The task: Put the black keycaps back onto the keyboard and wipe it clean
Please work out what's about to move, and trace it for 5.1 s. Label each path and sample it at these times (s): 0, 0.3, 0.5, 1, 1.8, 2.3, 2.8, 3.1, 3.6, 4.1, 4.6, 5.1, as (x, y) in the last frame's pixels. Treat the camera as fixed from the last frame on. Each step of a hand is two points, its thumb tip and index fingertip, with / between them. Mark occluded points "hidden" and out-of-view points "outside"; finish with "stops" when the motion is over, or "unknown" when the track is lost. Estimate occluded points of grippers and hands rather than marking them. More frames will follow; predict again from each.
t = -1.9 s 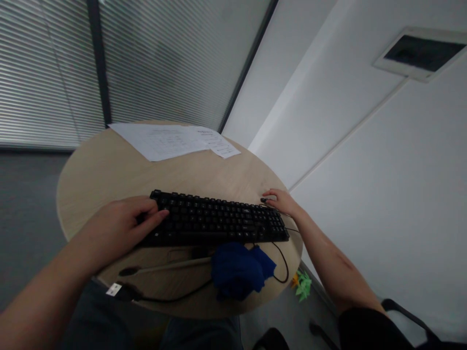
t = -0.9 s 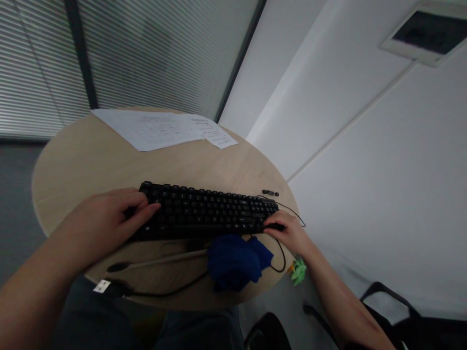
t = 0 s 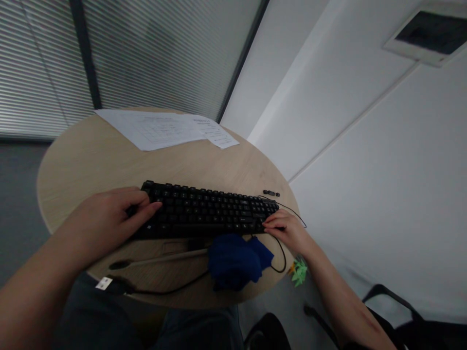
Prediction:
black keycap: (266, 192) (266, 192) (266, 192) (266, 192) (266, 192) (263, 189) (272, 221) (272, 224) (271, 224) (272, 220) hidden hidden
right hand: (265, 229)/(262, 230) (265, 230)/(260, 228) (266, 236)/(260, 229) (263, 242)/(256, 228) (273, 190)/(270, 190) (266, 193)/(263, 190) (273, 226)/(273, 224) (270, 227)/(272, 224) (268, 229)/(268, 226) (270, 224)/(271, 225) (272, 194)/(271, 192) (275, 197)/(274, 194)

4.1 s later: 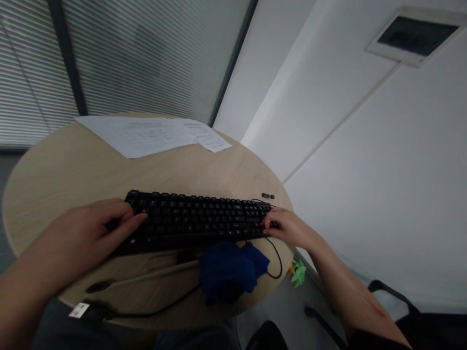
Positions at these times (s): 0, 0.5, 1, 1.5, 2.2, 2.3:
black keycap: (266, 195) (265, 195) (269, 194) (275, 228) stops
right hand: (266, 228)/(267, 230) (268, 197)/(267, 195) (270, 200)/(269, 197) (275, 232)/(271, 232) (274, 233)/(271, 236) (273, 234)/(271, 238)

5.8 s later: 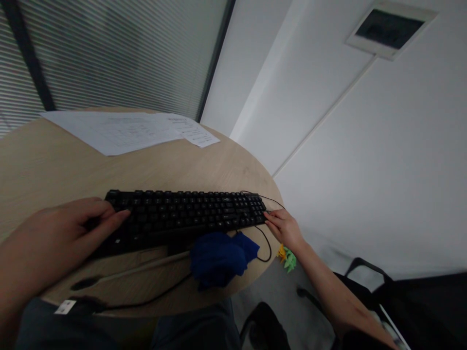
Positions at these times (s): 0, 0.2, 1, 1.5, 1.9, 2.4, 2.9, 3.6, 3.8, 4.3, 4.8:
black wired keyboard: hidden hidden (191, 217) (195, 217) (202, 218) (203, 213) (200, 198) (207, 192) (205, 192) (202, 193) (200, 194)
blue cleaning cloth: (221, 259) (221, 259) (221, 259) (221, 259) (221, 259) (221, 259) (221, 259) (221, 259) (221, 259) (221, 259) (211, 243)
thin white-handled cleaning brush: (135, 269) (135, 269) (135, 269) (135, 269) (135, 269) (135, 269) (135, 269) (135, 269) (135, 269) (138, 260) (149, 237)
wire keycap puller with black handle: (178, 247) (178, 247) (178, 247) (178, 247) (178, 247) (178, 247) (178, 247) (178, 247) (178, 247) (177, 241) (187, 226)
right hand: (267, 222)/(261, 215) (267, 221)/(261, 214) (269, 224)/(278, 204) (267, 225)/(263, 212) (259, 212)/(259, 194) (240, 202)/(238, 189) (232, 191)/(232, 182) (229, 217)/(218, 209) (182, 338)/(158, 311) (171, 253)/(176, 254) (208, 258)/(201, 232)

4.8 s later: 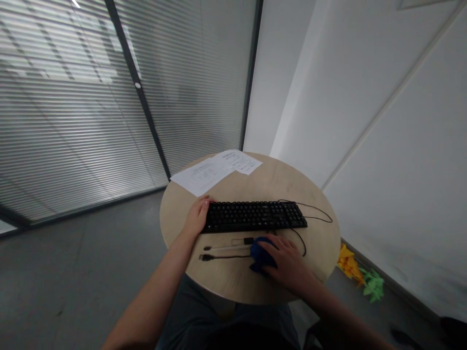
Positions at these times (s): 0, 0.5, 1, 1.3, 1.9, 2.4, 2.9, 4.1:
blue cleaning cloth: (266, 254) (288, 249) (323, 219) (281, 199) (238, 206) (243, 193) (256, 186) (267, 188)
left hand: (207, 201)/(213, 202) (207, 200)/(211, 201) (209, 202)/(211, 201) (208, 203)/(210, 201) (203, 202)/(204, 202) (207, 202)/(209, 203) (242, 194)/(243, 196) (267, 172)/(262, 180)
right hand: (266, 264)/(258, 244) (294, 239)/(290, 236) (328, 206)/(328, 201) (275, 196)/(270, 195) (229, 196)/(219, 196) (243, 180)/(235, 182) (265, 174)/(260, 176) (264, 205)/(268, 188)

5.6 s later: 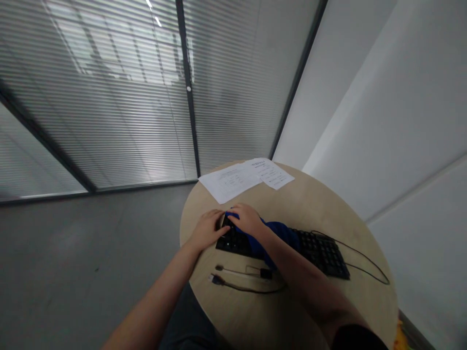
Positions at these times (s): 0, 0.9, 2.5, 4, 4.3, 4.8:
black wired keyboard: (277, 246) (286, 254) (268, 238) (262, 242) (278, 244) (283, 248)
blue cleaning cloth: (270, 239) (272, 241) hidden (272, 239) (297, 253) (265, 254)
left hand: (229, 227)/(227, 213) (229, 230)/(228, 217) (226, 215)/(229, 218) (233, 221)/(236, 220) (233, 215)/(235, 217) (233, 216)/(235, 216)

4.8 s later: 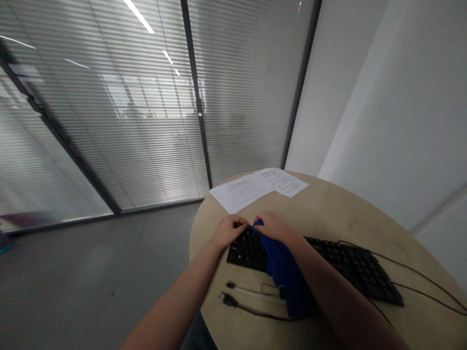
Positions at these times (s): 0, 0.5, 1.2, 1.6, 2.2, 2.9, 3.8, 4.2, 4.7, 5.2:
black wired keyboard: (306, 263) (305, 263) (304, 262) (302, 259) (301, 258) (299, 258) stops
blue cleaning cloth: (285, 269) (284, 270) (286, 270) (287, 266) (289, 268) (296, 263) (298, 262) (295, 263) (305, 256) (298, 257)
right hand: (256, 227)/(254, 226) (256, 225)/(256, 224) (261, 227)/(260, 225) (267, 225)/(266, 223) (267, 229)/(263, 226) (280, 229)/(276, 226) (283, 230)/(280, 226) (281, 231)/(278, 227) (298, 231)/(294, 228) (287, 230)/(284, 224)

